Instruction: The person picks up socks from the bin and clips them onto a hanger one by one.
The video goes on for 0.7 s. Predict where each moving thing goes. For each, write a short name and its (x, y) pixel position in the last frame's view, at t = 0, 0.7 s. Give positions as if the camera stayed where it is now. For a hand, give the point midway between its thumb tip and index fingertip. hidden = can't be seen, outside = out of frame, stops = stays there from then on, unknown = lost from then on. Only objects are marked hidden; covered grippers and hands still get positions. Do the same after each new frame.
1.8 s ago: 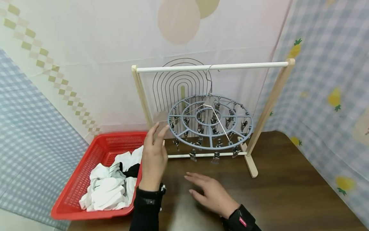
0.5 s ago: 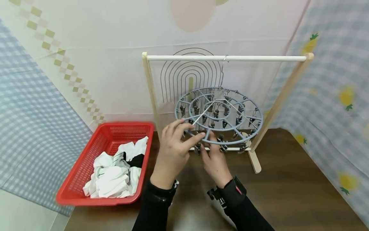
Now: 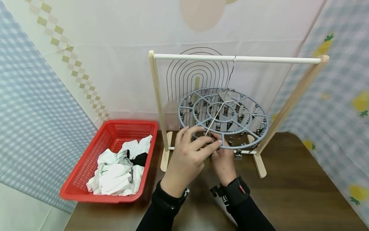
left hand: (215, 144) (193, 138)

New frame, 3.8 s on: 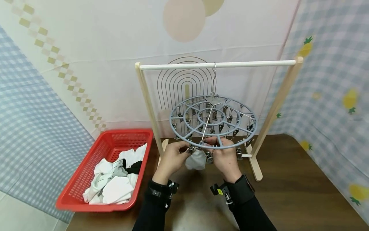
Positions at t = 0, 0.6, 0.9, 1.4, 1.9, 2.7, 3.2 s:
small off-white sock: (196, 160) (196, 164) (201, 162) (204, 161) (202, 157) stops
left hand: (193, 150) (196, 147) (195, 148) (194, 157) (193, 143) (195, 144) (195, 145)
right hand: (206, 142) (205, 143) (213, 147) (222, 147) (232, 147) (199, 152) (200, 154)

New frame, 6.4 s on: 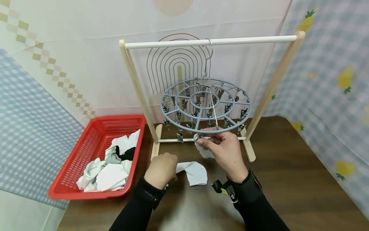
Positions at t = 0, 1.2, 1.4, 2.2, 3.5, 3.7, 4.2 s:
small white sock: (194, 172) (195, 160) (193, 160) hidden (180, 156) stops
left hand: (177, 170) (191, 142) (194, 141) unknown
right hand: (202, 136) (205, 138) (205, 138) (205, 146) (209, 148) (195, 144) unknown

